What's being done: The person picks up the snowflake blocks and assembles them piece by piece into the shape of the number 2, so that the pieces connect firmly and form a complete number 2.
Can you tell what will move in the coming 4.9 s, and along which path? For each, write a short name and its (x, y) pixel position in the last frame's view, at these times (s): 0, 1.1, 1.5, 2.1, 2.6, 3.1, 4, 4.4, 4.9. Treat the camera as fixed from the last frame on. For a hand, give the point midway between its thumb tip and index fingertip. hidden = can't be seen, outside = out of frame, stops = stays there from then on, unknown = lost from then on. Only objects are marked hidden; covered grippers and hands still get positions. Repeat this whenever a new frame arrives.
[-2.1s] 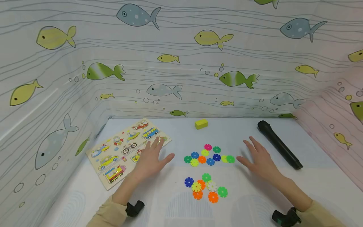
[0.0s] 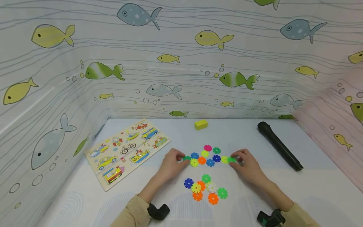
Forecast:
dark green snowflake block: (187, 159) (197, 140) (198, 139) (197, 139) (198, 141) (198, 140) (194, 139) (191, 134) (191, 134)
light green snowflake block: (232, 160) (219, 137) (217, 133) (210, 140) (206, 143) (206, 143) (202, 141) (198, 136) (200, 137)
white snowflake block: (211, 187) (211, 187) (211, 187) (211, 187) (211, 187) (211, 187) (211, 187) (211, 187) (210, 178)
orange snowflake block: (213, 199) (213, 199) (213, 199) (213, 199) (213, 199) (213, 199) (213, 199) (213, 199) (206, 187)
left hand: (183, 160) (193, 141) (195, 139) (194, 140) (194, 141) (194, 141) (193, 138) (189, 134) (190, 135)
right hand: (228, 162) (217, 136) (215, 132) (209, 140) (206, 144) (205, 145) (202, 148) (201, 178) (201, 185)

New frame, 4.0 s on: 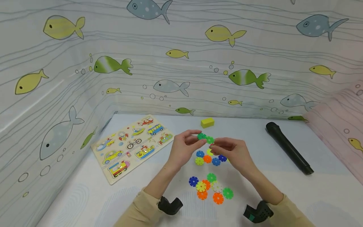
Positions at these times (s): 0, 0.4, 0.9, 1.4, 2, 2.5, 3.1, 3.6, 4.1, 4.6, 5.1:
white snowflake block: (217, 187) (217, 187) (216, 177) (218, 164) (220, 152) (220, 140) (217, 138) (217, 137) (217, 137) (218, 139) (218, 141)
orange snowflake block: (218, 198) (218, 198) (212, 186) (210, 170) (212, 167) stops
light green snowflake block: (212, 178) (212, 178) (213, 175) (216, 171) (220, 166) stops
right hand: (209, 147) (207, 177) (207, 184) (209, 169) (213, 155) (215, 139) (216, 136) (216, 136) (214, 138) stops

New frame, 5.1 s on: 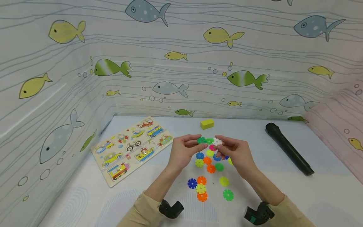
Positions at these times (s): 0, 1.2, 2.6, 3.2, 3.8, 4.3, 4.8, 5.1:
dark green snowflake block: (201, 141) (201, 143) (192, 142) stops
white snowflake block: (217, 142) (214, 140) (204, 137) (204, 137) stops
pale yellow snowflake block: (201, 189) (201, 189) (199, 188) (205, 178) (210, 166) (217, 142) (215, 141) (214, 141)
orange snowflake block: (202, 197) (202, 197) (202, 197) (207, 177) (206, 171) stops
right hand: (214, 142) (212, 141) (194, 183) (199, 181) (206, 167) (213, 145) stops

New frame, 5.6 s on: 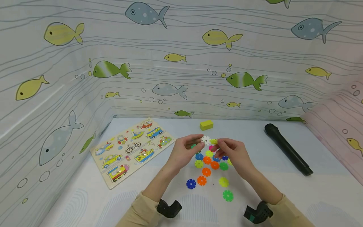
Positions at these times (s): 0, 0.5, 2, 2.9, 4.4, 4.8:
dark green snowflake block: (193, 147) (193, 148) hidden (195, 153) stops
white snowflake block: (206, 141) (207, 142) (204, 143) (198, 138) stops
pale yellow snowflake block: (214, 142) (214, 143) (211, 144) (205, 135) stops
orange snowflake block: (202, 181) (202, 181) (202, 181) (202, 181) (216, 147) (217, 143)
right hand: (212, 143) (211, 144) (210, 145) (198, 169) (212, 146) (215, 142)

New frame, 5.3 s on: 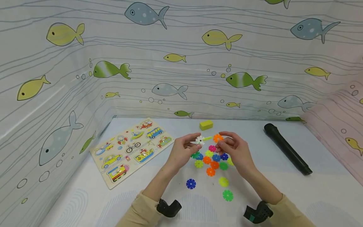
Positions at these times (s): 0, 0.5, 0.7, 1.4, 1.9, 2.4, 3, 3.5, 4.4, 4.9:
orange snowflake block: (218, 139) (217, 138) (217, 138) (216, 139) (216, 140) (216, 142) stops

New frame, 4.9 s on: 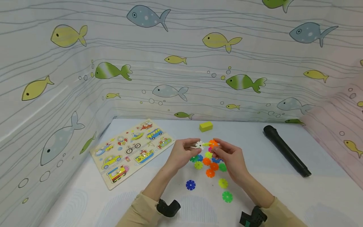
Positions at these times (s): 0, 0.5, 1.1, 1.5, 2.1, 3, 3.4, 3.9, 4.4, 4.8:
dark green snowflake block: (194, 158) (192, 168) (191, 167) (191, 167) (191, 167) (191, 166) (192, 166) (195, 167) stops
orange snowflake block: (213, 144) (208, 149) (203, 146) stops
dark blue snowflake block: (191, 185) (191, 185) (191, 185) (191, 185) (191, 188) (205, 160) (210, 151) stops
right hand: (211, 144) (208, 148) (207, 151) (193, 175) (188, 189) (203, 162) (205, 155) (205, 151) (206, 151) (207, 150)

